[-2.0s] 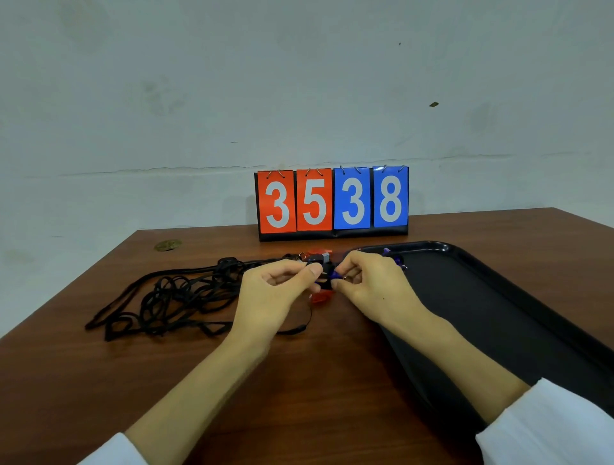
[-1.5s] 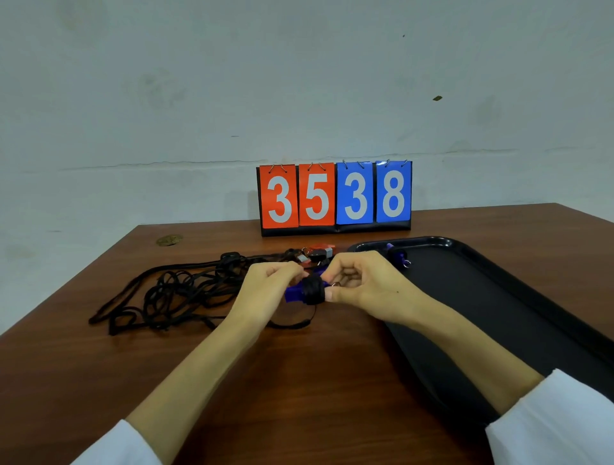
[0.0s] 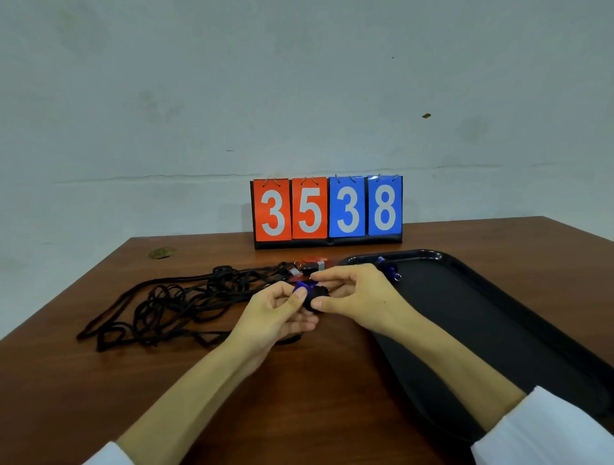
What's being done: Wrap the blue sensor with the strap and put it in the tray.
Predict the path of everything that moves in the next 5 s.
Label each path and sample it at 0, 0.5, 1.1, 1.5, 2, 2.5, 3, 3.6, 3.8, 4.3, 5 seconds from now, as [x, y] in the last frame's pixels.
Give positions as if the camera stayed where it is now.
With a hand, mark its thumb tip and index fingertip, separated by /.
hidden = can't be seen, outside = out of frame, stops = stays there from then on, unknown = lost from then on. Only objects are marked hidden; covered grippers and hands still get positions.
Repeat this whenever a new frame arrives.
blue whistle with black strap: [313, 295] [341, 278] [394, 262] [401, 259] [407, 263] [409, 266] [412, 270] stops
blue whistle with black strap: hidden [318, 286] [318, 286] [318, 286] [318, 286] [318, 286] [312, 279] [305, 271] [307, 279] [340, 242] [346, 240]
left hand: [305, 289]/[310, 299] [316, 294]/[317, 291] [295, 292]/[306, 291] [292, 288]/[303, 287] [283, 286]/[295, 282] [279, 285]/[291, 281] [264, 283]/[275, 279] [305, 274]/[312, 267] [297, 279]/[311, 282] [283, 285]/[281, 241] [281, 307]/[296, 266]
right hand: [309, 298]/[306, 271] [346, 286]/[340, 267] [389, 262]/[391, 258] [399, 260]/[402, 256] [398, 269]/[410, 261] [398, 268]/[411, 267] [296, 283]/[295, 283] [292, 271]/[278, 254] [296, 282]/[276, 255] [338, 228]/[321, 235] [328, 247]/[336, 237]

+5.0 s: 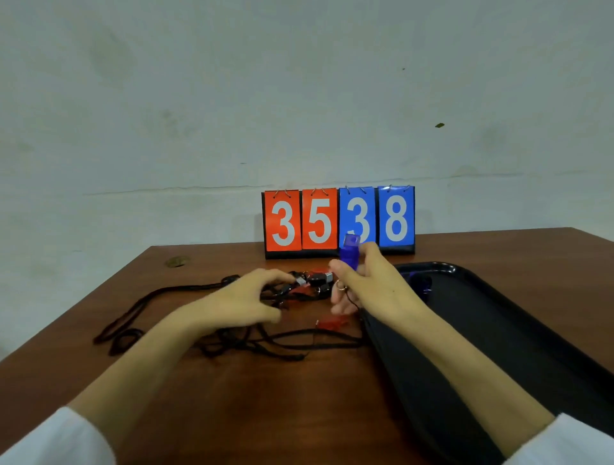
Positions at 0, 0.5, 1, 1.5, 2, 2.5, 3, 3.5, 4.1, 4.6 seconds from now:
blue whistle with black strap: [349, 252] [355, 248] [342, 277] [305, 309] [325, 279] [334, 277] [303, 329] [322, 311] [325, 307] [340, 271]
left hand: [283, 319]/[300, 278] [326, 284]/[347, 306] [314, 314]/[319, 311] [309, 299]/[314, 316] [325, 315]/[341, 312] [328, 295]/[332, 326] [280, 208]/[319, 227] [275, 217]/[283, 220] [225, 272]/[221, 259] [324, 311]/[333, 300]
right hand: [330, 259]/[339, 250] [342, 256]/[356, 249] [342, 291]/[349, 271] [313, 322]/[307, 301] [332, 291]/[332, 270] [339, 288]/[339, 269] [315, 331]/[306, 312] [333, 323]/[330, 313] [336, 318]/[333, 316] [346, 282]/[348, 278]

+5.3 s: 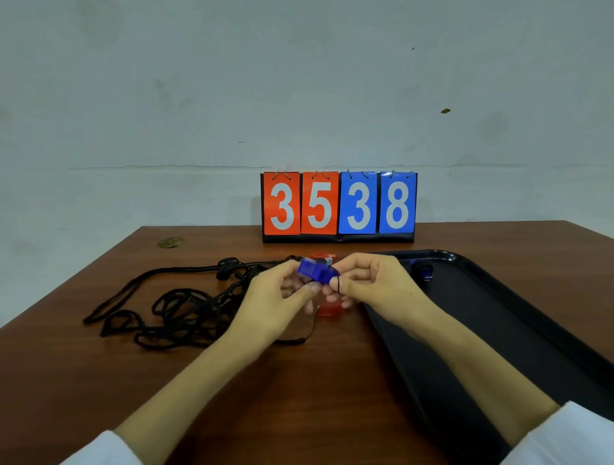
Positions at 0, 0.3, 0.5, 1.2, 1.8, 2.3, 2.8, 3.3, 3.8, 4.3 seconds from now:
blue whistle with black strap: [318, 271] [343, 256] [335, 277] [308, 344] [324, 278] [331, 263] [335, 270] [314, 324] [320, 286] [353, 238]
left hand: [319, 283]/[324, 278] [337, 286]/[335, 313] [328, 277]/[328, 302] [238, 258]/[265, 245] [273, 270]/[278, 252] [319, 280]/[329, 276] [335, 286]/[342, 303] [264, 233]/[309, 248] [297, 297]/[312, 284] [318, 292]/[322, 302]
right hand: [330, 284]/[324, 273] [351, 265]/[354, 256] [343, 282]/[343, 271] [325, 342]/[315, 337] [342, 293]/[338, 293] [344, 276]/[338, 279] [347, 277]/[348, 273] [327, 325]/[323, 320] [338, 301]/[331, 294] [364, 252]/[359, 248]

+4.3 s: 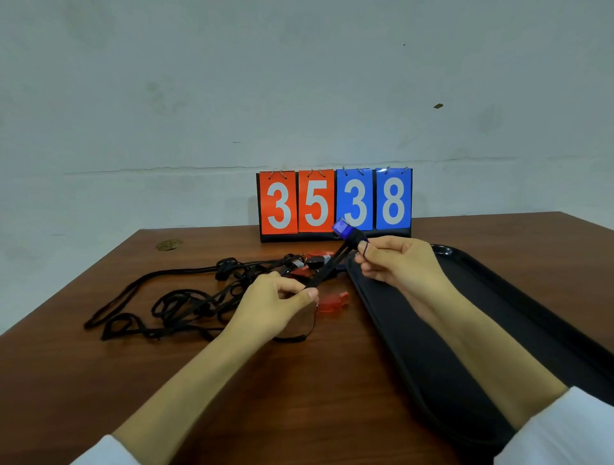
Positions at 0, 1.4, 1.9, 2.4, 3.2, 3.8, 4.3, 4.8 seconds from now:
blue whistle with black strap: [350, 235] [297, 316] [315, 265] [338, 246] [306, 311] [316, 283] [322, 283] [352, 281]
left hand: [317, 289]/[321, 299] [273, 301]/[305, 265] [312, 288]/[314, 282] [322, 289]/[330, 303] [304, 265]/[324, 276] [306, 265]/[318, 275] [320, 292]/[330, 287] [323, 292]/[325, 284]
right hand: [361, 248]/[355, 244] [312, 318]/[305, 311] [331, 277]/[324, 267] [348, 259]/[346, 253] [322, 312]/[319, 306] [331, 289]/[326, 280] [334, 275]/[325, 249] [345, 288]/[334, 261]

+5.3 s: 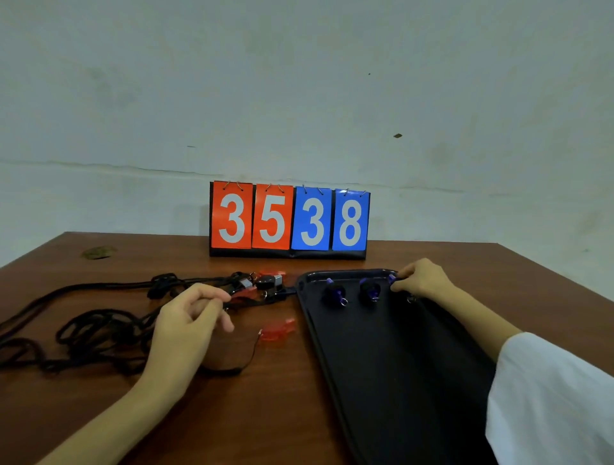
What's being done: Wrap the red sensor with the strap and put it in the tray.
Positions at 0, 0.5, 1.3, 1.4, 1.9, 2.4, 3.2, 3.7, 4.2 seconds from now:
blue whistle with black strap: [399, 286] [394, 298] stops
red whistle with black strap: [277, 331] [277, 331] [239, 311] [252, 299] [304, 246] [290, 258] [290, 279] [240, 325] [272, 271]
left hand: [218, 293]/[233, 295] [212, 294]/[224, 294] [247, 310]/[247, 301] [253, 312]/[253, 300] [167, 277]/[164, 262] [207, 338]/[225, 286] [254, 312]/[262, 319] [232, 300]/[229, 329] [251, 322]/[257, 335]
right hand: [392, 287]/[395, 286] [364, 262]/[370, 259] [243, 305]/[245, 321] [245, 302]/[245, 315] [298, 251]/[297, 269] [282, 265]/[287, 271] [293, 285]/[292, 263] [251, 330]/[245, 309] [281, 279]/[284, 266]

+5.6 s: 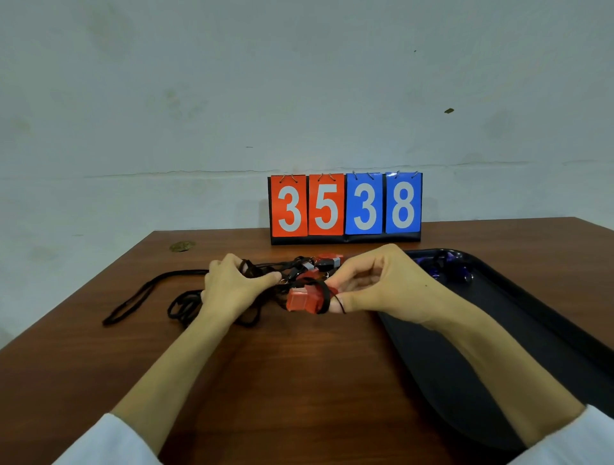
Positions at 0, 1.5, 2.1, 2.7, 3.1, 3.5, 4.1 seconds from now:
red whistle with black strap: [310, 298] [339, 267] [301, 332] [353, 246] [330, 287] [311, 297] [340, 253]
left hand: [283, 270]/[252, 276] [342, 280]/[341, 301] [263, 263]/[297, 263] [339, 293]/[342, 301] [327, 267]/[340, 284] [307, 292]/[331, 279] [335, 285]/[338, 300]
right hand: [325, 305]/[318, 290] [348, 270]/[351, 261] [318, 328]/[308, 320] [364, 253]/[366, 241] [339, 288]/[333, 272] [326, 301]/[318, 287] [355, 261]/[355, 246]

